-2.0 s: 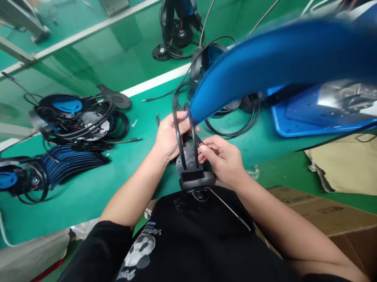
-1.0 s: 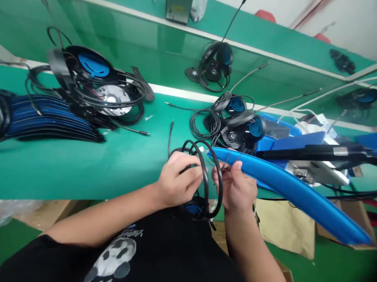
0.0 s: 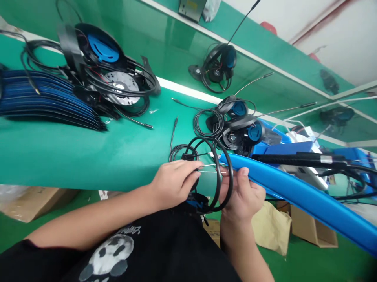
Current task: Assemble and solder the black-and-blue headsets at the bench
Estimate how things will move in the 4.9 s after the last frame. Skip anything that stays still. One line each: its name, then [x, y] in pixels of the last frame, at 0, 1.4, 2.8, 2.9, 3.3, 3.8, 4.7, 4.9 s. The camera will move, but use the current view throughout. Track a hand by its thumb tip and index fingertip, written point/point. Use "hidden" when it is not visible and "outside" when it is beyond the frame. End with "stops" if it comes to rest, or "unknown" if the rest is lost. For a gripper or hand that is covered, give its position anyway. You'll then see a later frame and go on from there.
blue-and-black headband strip: [297, 192] [299, 183] [291, 181] [291, 180] [285, 175] [280, 171] [280, 172] [281, 176]
left hand: [200, 174]/[205, 168] [194, 161]/[195, 165] [195, 162]/[196, 163] [190, 160]/[191, 161] [190, 161]/[192, 159] [195, 158]/[202, 159] [197, 155]/[201, 160] [196, 156]/[202, 160]
right hand: [243, 167]/[233, 168] [246, 169]/[240, 166] [230, 165]/[228, 165] [231, 164]/[227, 166] [234, 161]/[235, 160] [231, 158]/[229, 152] [233, 162]/[231, 155] [232, 162]/[231, 154]

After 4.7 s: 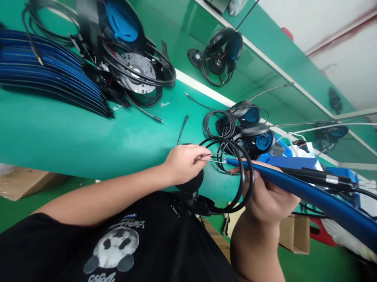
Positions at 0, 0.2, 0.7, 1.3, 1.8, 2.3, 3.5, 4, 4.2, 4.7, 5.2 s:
black-and-blue headset with microphone: [202, 196] [203, 196] [203, 197] [204, 197] [204, 193] [205, 181] [198, 174] [199, 178] [199, 181] [199, 181] [197, 177]
blue-and-black headband strip: [306, 192] [306, 196] [284, 208] [279, 202] [274, 197] [279, 177] [237, 151] [238, 148] [256, 142] [256, 142] hidden
metal tweezers: hidden hidden [220, 166] [220, 171] [214, 170] [204, 152] hidden hidden [279, 178] [338, 224] [287, 186]
left hand: [208, 158]/[210, 163] [206, 158]/[211, 163] [211, 159]/[214, 162] [210, 160]/[216, 161] [209, 159]/[213, 158] [191, 154]/[195, 151] [190, 151]/[190, 154] [187, 148]/[186, 147] [194, 159]/[191, 159] [285, 191]/[293, 172] [264, 154]/[265, 157]
right hand: [250, 172]/[249, 164] [248, 172]/[249, 163] [227, 168]/[235, 162] [225, 164]/[228, 161] [215, 164]/[215, 161] [208, 157]/[206, 156] [234, 157]/[234, 152] [224, 158]/[228, 147] [267, 190]/[277, 176] [355, 225]/[327, 210] [287, 200]/[271, 188]

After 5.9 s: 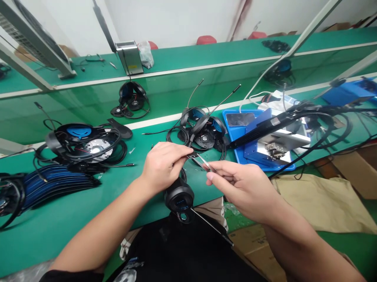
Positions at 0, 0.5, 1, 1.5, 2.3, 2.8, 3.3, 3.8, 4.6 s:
left hand: [186, 156]/[193, 155] [188, 156]/[193, 154] [190, 156]/[193, 154] [190, 156]/[192, 153] [188, 154]/[192, 153] [187, 160]/[195, 161] [185, 158]/[191, 158] [188, 159]/[191, 157] [187, 163]/[195, 163]
right hand: [209, 175]/[201, 172] [212, 175]/[204, 170] [210, 171]/[202, 169] [212, 169]/[206, 173] [211, 171]/[205, 175] [206, 172]/[208, 184] [202, 171]/[201, 176] [213, 172]/[209, 176] [206, 172]/[208, 182]

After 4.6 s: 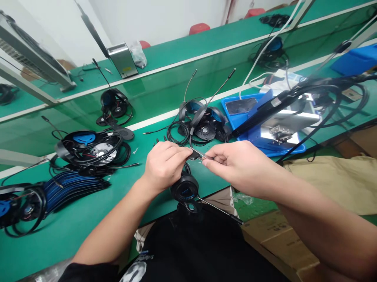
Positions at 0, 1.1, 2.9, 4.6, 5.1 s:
blue-and-black headband strip: hidden hidden [190, 142] [183, 151] [182, 151]
black-and-blue headset with microphone: [115, 108] [115, 108] [115, 108] hidden [86, 99]
left hand: [186, 156]/[194, 155] [187, 155]/[190, 154] [180, 158]/[180, 160] unknown
right hand: [205, 162]/[208, 173] [207, 164]/[208, 170] [179, 154]/[191, 160] [174, 158]/[181, 160] [174, 158]/[183, 162]

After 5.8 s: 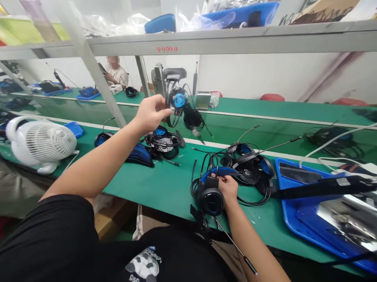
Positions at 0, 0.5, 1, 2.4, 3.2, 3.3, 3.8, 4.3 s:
blue-and-black headband strip: [221, 171] [222, 172] [221, 171] [222, 172] [233, 183] [234, 188] [233, 191] [236, 197]
metal tweezers: hidden hidden hidden hidden hidden [233, 180] [258, 218] [257, 221]
black-and-blue headset with microphone: [178, 99] [150, 94] [122, 101] [165, 133] stops
left hand: [171, 112]/[166, 112] [137, 115]/[123, 117] [119, 133]/[112, 134] [180, 159]/[183, 155] [223, 177]/[228, 177] [222, 178]/[228, 178] [221, 180]/[230, 182] [224, 189]/[231, 188]
right hand: [212, 174]/[218, 182] [211, 176]/[219, 185] [210, 176]/[220, 186] [211, 172]/[218, 183] [225, 180]/[223, 178] [239, 187]/[234, 186] [252, 216]/[240, 212] [249, 215]/[255, 236]

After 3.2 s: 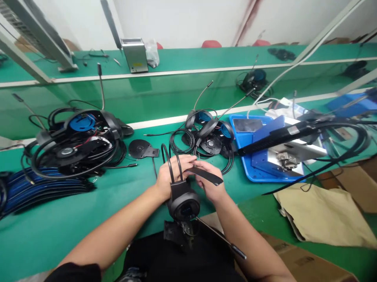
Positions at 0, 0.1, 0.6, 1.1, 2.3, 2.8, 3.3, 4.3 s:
blue-and-black headband strip: [203, 173] [205, 179] [205, 181] [210, 188] [206, 188] [207, 186] stops
metal tweezers: hidden [202, 168] [238, 208] [237, 211] [216, 194] [219, 196] [225, 199] [225, 200]
left hand: [191, 173]/[196, 170] [190, 173]/[196, 171] [189, 174]/[199, 172] [195, 187]/[202, 178] [196, 187]/[202, 181] [196, 186]/[201, 179] [195, 182]/[199, 178] [193, 183]/[198, 178]
right hand: [193, 172]/[190, 168] [210, 176]/[204, 173] [233, 212]/[219, 208] [229, 210]/[239, 229] [217, 198]/[214, 188] [220, 201]/[220, 191] [226, 204]/[226, 198] [231, 206]/[226, 206]

